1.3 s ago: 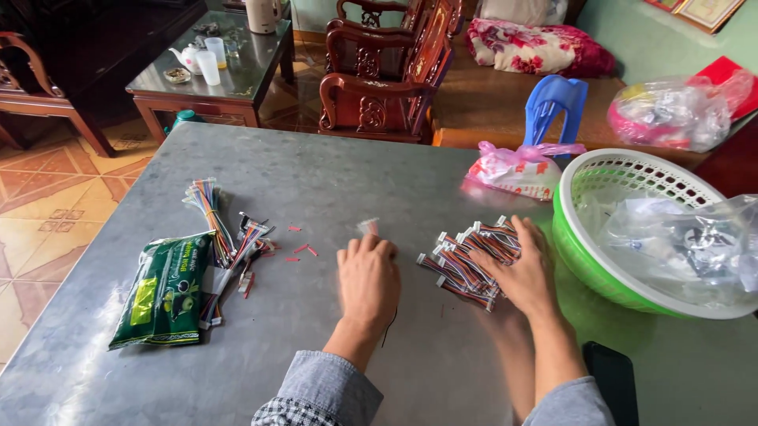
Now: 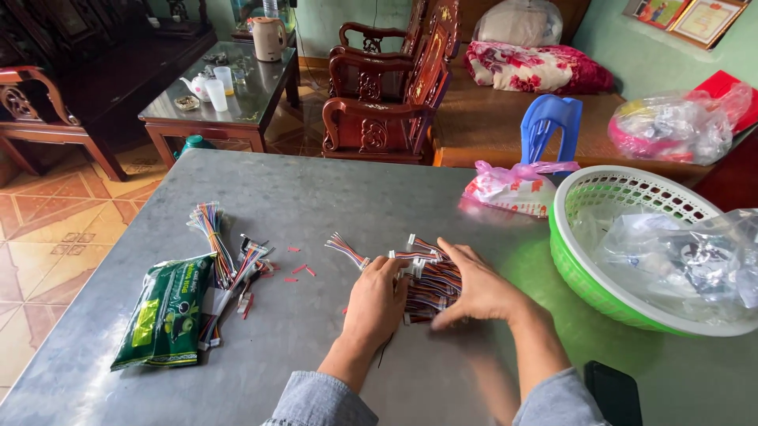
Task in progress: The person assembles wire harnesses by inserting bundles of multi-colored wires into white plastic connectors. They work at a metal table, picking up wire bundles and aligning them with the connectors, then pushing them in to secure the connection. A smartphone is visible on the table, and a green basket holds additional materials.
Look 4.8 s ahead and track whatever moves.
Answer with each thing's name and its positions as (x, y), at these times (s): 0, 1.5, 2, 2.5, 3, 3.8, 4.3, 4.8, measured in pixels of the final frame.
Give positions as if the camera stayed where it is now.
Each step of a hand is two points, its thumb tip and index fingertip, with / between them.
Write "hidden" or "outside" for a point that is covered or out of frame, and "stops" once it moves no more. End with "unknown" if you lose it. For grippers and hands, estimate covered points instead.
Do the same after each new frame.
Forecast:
pile of multi-colored wire harnesses: (431, 282) (400, 272) (400, 279) (401, 276) (401, 279) (398, 277) (388, 277) (389, 273)
left hand: (406, 282)/(406, 267) (389, 267)/(396, 249) (409, 267)/(414, 252) (376, 263)/(396, 249) (394, 278)/(404, 264) (394, 261)/(400, 240) (368, 252)/(380, 245) (361, 263)/(374, 246)
right hand: (427, 334)/(440, 241) (441, 270)/(419, 257) (433, 265)/(422, 263) (437, 297)/(419, 237) (411, 303)/(412, 278) (424, 268)/(419, 264) (407, 298)/(406, 235) (418, 288)/(412, 267)

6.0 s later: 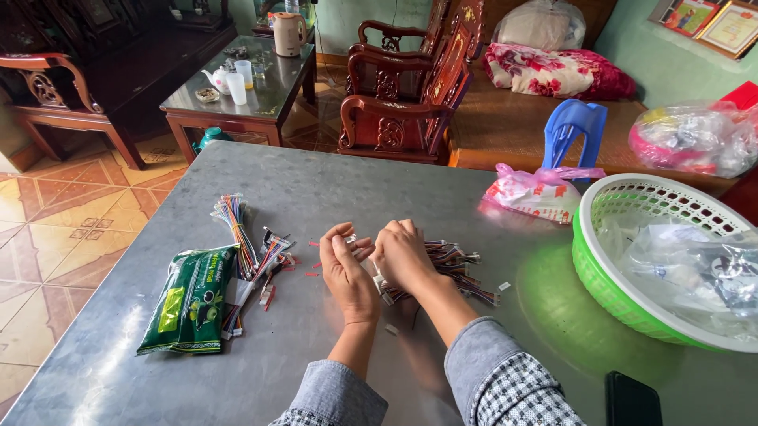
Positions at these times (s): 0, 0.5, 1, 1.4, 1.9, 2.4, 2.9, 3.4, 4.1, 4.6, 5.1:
pile of multi-colored wire harnesses: (445, 265) (445, 265) (445, 265) (417, 260) (414, 252) stops
single multi-colored wire harness: hidden hidden hidden hidden hidden hidden hidden hidden (422, 265) (430, 250) (410, 267)
left hand: (333, 240)/(349, 226) (338, 238)/(355, 232) (361, 234)/(386, 246) (375, 233)/(395, 244) (355, 228)/(375, 233) (344, 233)/(374, 247) (344, 229)/(359, 250) (350, 274)/(343, 250) (382, 296)/(378, 262) (416, 272)/(418, 263) (412, 282)/(407, 301)
right hand: (378, 255)/(380, 259) (392, 323)/(407, 304) (488, 287)/(490, 282) (439, 261)/(440, 256) (405, 222)/(406, 230) (417, 258)/(415, 263) (435, 272)/(436, 275) (442, 272)/(439, 262) (432, 270)/(429, 268) (433, 266)/(433, 265) (416, 285)/(419, 285)

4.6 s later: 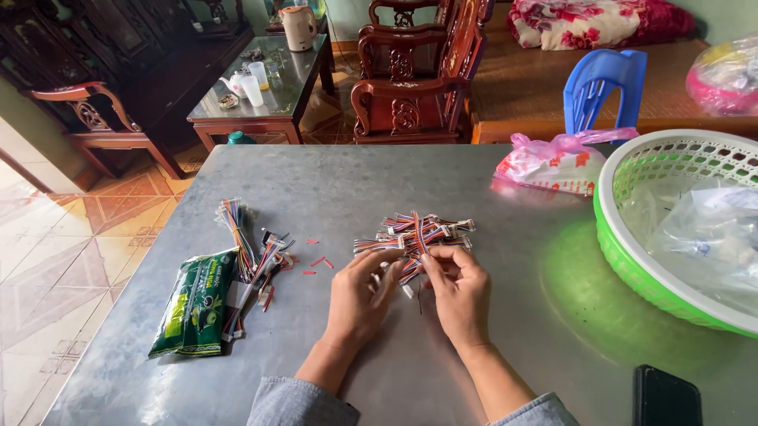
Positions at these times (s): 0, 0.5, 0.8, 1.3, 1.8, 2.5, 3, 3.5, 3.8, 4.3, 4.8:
single multi-colored wire harness: (419, 239) (396, 259) (407, 254) (426, 256) (438, 263) (435, 260) (444, 262) (440, 259) (442, 259) (439, 263) (429, 267)
white plastic connector: hidden hidden hidden hidden hidden hidden hidden hidden (421, 281) (415, 266) (412, 265)
left hand: (400, 264)/(404, 254) (401, 274)/(394, 295) (408, 272)/(416, 289) (420, 283)/(426, 290) (422, 284)/(428, 304) (419, 285)/(426, 294) (409, 294)/(416, 286) (411, 272)/(410, 263) (424, 287)/(424, 268) (411, 263)/(415, 258) (409, 264)/(418, 256)
right hand: (422, 256)/(423, 255) (401, 278)/(405, 278) (409, 272)/(412, 263) (416, 265)/(419, 273) (419, 269)/(423, 283) (429, 256)/(428, 258) (435, 259)/(441, 260) (434, 271)/(437, 266) (437, 265)/(441, 261) (427, 273)/(430, 271) (420, 282)/(425, 278)

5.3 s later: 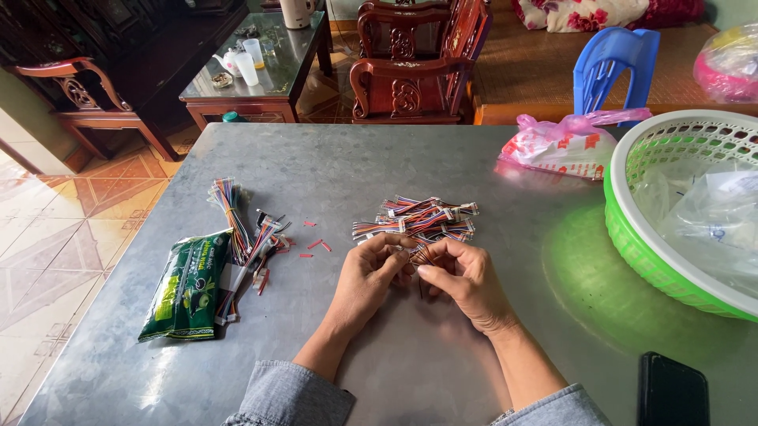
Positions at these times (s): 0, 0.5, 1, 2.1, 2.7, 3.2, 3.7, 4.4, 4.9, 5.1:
left hand: (406, 254)/(415, 244) (414, 254)/(419, 253) (413, 263)/(420, 245) (412, 257)/(420, 250) (417, 267)/(423, 248) stops
right hand: (416, 270)/(418, 264) (421, 266)/(424, 263) (427, 264)/(435, 265) (423, 266)/(422, 266) (428, 267)/(438, 266) (425, 270)/(438, 269) (420, 272)/(430, 267) (426, 265)/(439, 266) stops

